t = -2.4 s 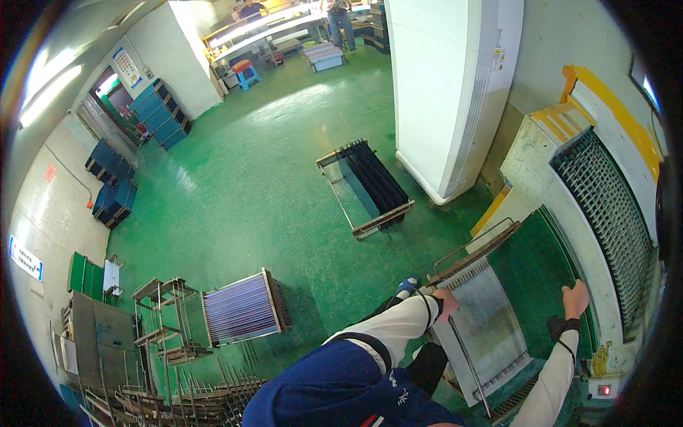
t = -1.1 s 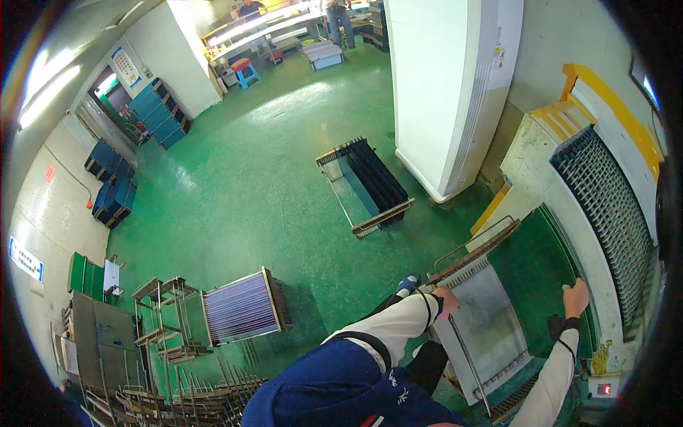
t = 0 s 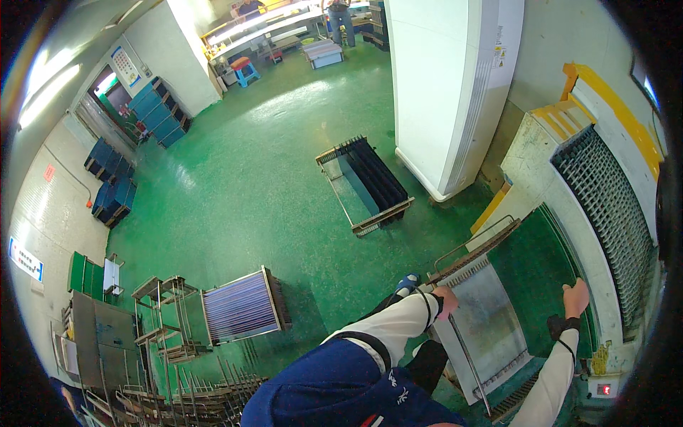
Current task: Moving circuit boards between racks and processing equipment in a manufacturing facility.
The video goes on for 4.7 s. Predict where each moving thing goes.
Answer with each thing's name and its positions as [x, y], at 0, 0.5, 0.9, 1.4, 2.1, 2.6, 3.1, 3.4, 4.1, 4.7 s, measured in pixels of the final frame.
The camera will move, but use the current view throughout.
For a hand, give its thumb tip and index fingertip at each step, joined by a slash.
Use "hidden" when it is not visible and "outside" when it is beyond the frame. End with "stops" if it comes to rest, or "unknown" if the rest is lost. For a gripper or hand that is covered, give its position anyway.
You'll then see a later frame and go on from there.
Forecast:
green circuit board: [536, 283] [534, 282] [530, 282] [627, 221] [631, 224] [641, 212] stops

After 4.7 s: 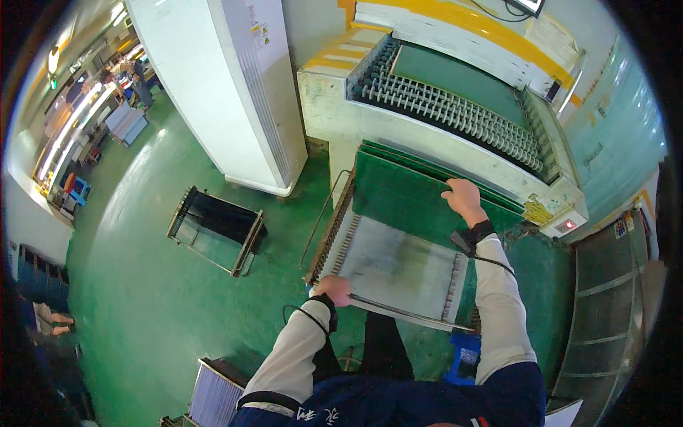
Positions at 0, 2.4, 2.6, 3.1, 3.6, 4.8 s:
green circuit board: [427, 202] [462, 129] [461, 128] [461, 123] [462, 119] [460, 113]
right hand: [443, 194]/[449, 184] [483, 172]/[481, 173] [480, 171]/[478, 172] [477, 164]/[475, 166] [475, 157]/[474, 161] [474, 149]/[473, 152]

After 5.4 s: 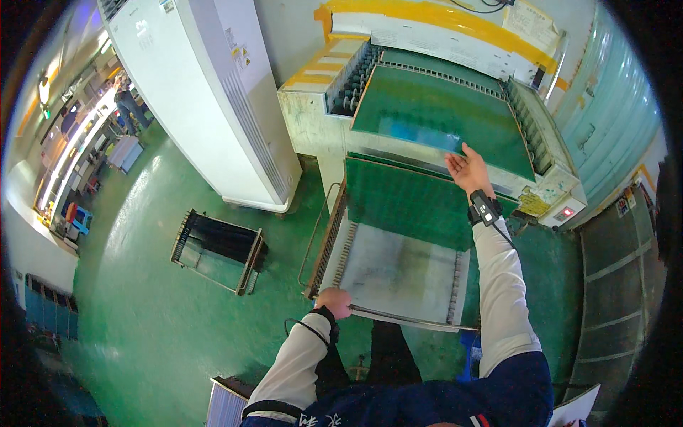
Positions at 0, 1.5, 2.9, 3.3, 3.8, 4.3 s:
green circuit board: [442, 114] [400, 104] stops
green circuit board: [416, 203] [408, 204] [406, 207] stops
right hand: [463, 146]/[459, 151] [436, 189]/[440, 183] [443, 185]/[446, 168] stops

